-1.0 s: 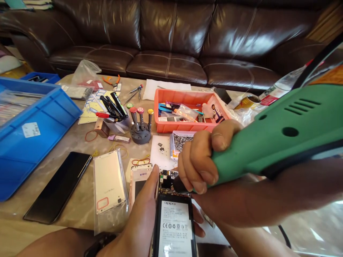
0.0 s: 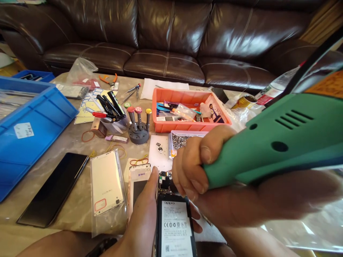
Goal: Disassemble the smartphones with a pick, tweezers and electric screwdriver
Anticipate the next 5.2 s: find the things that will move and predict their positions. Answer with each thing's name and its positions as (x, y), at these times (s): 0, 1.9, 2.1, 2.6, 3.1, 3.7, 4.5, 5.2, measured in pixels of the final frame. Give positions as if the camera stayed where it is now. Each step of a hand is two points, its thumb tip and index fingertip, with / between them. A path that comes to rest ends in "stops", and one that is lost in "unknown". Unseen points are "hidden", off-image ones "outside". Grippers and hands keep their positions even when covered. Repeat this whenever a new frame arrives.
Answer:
opened smartphone with exposed battery: (175, 223) (175, 225) (174, 224) (168, 219) (167, 214) (167, 211) (174, 214) (176, 216)
smartphone motherboard: (167, 184) (176, 192) (175, 191) (169, 187) (167, 183) (165, 179) (169, 180) (171, 181)
left hand: (155, 169)/(192, 194) (160, 175)/(199, 208) (158, 173)/(200, 204) (155, 170)/(191, 197) (155, 170)/(185, 192) (156, 169)/(183, 189) (159, 168)/(188, 188) (160, 170)/(193, 189)

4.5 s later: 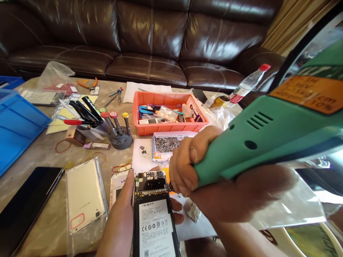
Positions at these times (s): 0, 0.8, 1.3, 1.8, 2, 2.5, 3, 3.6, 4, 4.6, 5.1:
opened smartphone with exposed battery: (154, 218) (157, 219) (159, 220) (159, 221) (162, 223) (163, 225) (164, 226) (164, 227) (164, 227) (165, 221) (165, 214)
green electric screwdriver: hidden hidden hidden hidden hidden hidden hidden hidden hidden (255, 155) (244, 161)
smartphone motherboard: (151, 183) (152, 184) (152, 186) (153, 186) (154, 188) (156, 189) (160, 189) (162, 191) (163, 191) (163, 190) (162, 179)
left hand: (141, 172)/(169, 188) (141, 174)/(174, 189) (143, 174)/(171, 186) (152, 175)/(177, 176) (151, 185)/(173, 181) (150, 174)/(175, 181) (148, 172)/(180, 188) (148, 175)/(183, 194) (149, 175)/(183, 195) (148, 176)/(183, 196) (148, 170)/(176, 187)

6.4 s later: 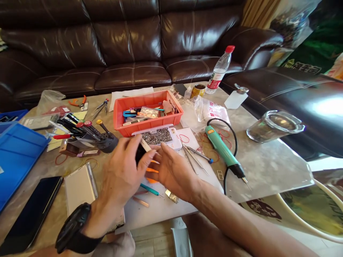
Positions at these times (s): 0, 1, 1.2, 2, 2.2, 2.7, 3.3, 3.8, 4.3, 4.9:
opened smartphone with exposed battery: (141, 151) (138, 205) (139, 225) (138, 221) (144, 223) (145, 218) (146, 214) (146, 215) (145, 213) (142, 213)
black pry pick with metal ends: (182, 174) (182, 174) (189, 160) (127, 160) (136, 159) (149, 158) (159, 164) (161, 158) (170, 160) (162, 160)
smartphone motherboard: hidden (138, 171) (140, 187) (139, 189) (146, 191) (146, 185) (145, 182) (144, 182) (142, 180) (139, 180)
left hand: (151, 148)/(139, 135) (126, 165)/(155, 174) (126, 174)/(157, 190) (130, 174)/(152, 187) (135, 175)/(158, 193) (134, 176)/(159, 190) (138, 175)/(159, 178) (150, 194)/(151, 180) (146, 191)/(149, 180) (150, 187)/(152, 175)
right hand: (160, 143)/(151, 150) (203, 182)/(201, 183) (200, 173)/(195, 160) (120, 178)/(132, 178) (126, 178)/(138, 178) (140, 171)/(149, 172) (144, 178)/(149, 180) (151, 171)/(156, 174) (159, 173)/(159, 174) (156, 164)/(160, 170)

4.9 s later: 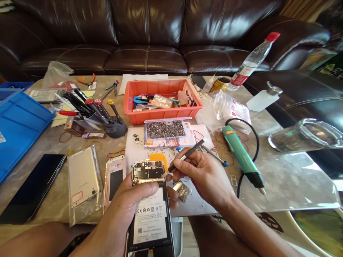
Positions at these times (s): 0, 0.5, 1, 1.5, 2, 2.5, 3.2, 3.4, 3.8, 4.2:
opened smartphone with exposed battery: (150, 209) (152, 210) (153, 210) (155, 211) (159, 211) (157, 209) (156, 207) (155, 208) (155, 209) (157, 210)
black pry pick with metal ends: (185, 156) (181, 158) (181, 157) (179, 158) (179, 158) (185, 153) (191, 152) (191, 153) (193, 157) (190, 158)
left hand: (162, 184)/(161, 169) (164, 180)/(161, 169) (166, 182)/(161, 170) (173, 184)/(166, 170) (171, 180)/(163, 168) (170, 180)/(163, 169) (163, 185)/(162, 171) (165, 186)/(157, 168) (166, 188)/(157, 169) (168, 191)/(158, 169)

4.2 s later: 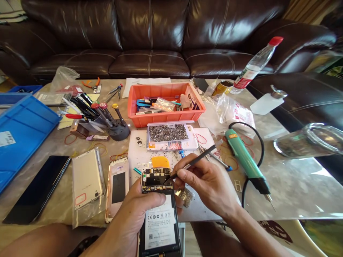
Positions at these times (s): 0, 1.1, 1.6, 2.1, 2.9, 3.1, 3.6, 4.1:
opened smartphone with exposed battery: (159, 215) (161, 218) (163, 218) (163, 218) (164, 220) (164, 220) (161, 219) (161, 218)
black pry pick with metal ends: (193, 162) (192, 164) (192, 169) (188, 165) (185, 167) (188, 168) (193, 163) (194, 163)
smartphone motherboard: (157, 179) (159, 181) (161, 182) (161, 183) (162, 185) (162, 184) (159, 181) (159, 181)
left hand: (171, 196)/(161, 172) (173, 199)/(165, 176) (175, 201)/(169, 174) (175, 203)/(169, 175) (177, 205)/(174, 181) (176, 205)/(173, 180) (173, 200)/(166, 177) (173, 200)/(167, 177)
right hand: (175, 170)/(176, 173) (172, 175)/(173, 177) (172, 180)/(173, 180) (171, 175)/(173, 177) (168, 178)/(171, 182) (171, 181)/(173, 183) (175, 174)/(177, 178) (177, 174)/(178, 177)

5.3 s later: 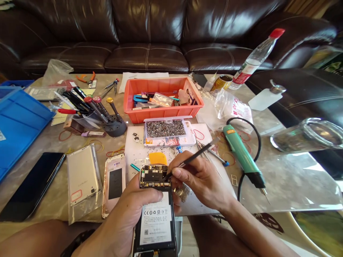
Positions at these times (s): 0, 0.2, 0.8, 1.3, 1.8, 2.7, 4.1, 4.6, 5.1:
opened smartphone with exposed battery: (156, 213) (158, 214) (158, 213) (161, 214) (162, 213) (160, 209) (162, 213) stops
black pry pick with metal ends: (191, 158) (183, 158) (188, 159) (190, 170) (187, 166) (200, 152) (201, 149) (192, 151) (188, 149)
smartphone motherboard: (155, 176) (157, 178) (157, 177) (159, 179) (160, 179) (156, 176) (158, 179) (159, 181) (162, 181)
left hand: (168, 193)/(161, 170) (170, 195)/(164, 172) (171, 194)/(168, 174) (172, 203)/(170, 174) (175, 197)/(172, 177) (173, 181)/(165, 168) (175, 185)/(172, 176) (177, 186)/(176, 176) (176, 189)/(171, 179)
right hand: (173, 169)/(173, 174) (171, 164)/(174, 170) (174, 170)/(176, 175) (165, 185)/(163, 180) (168, 174)/(166, 174) (183, 153)/(184, 162) (186, 151)/(184, 158) (184, 153)/(179, 161) (182, 157)/(176, 158)

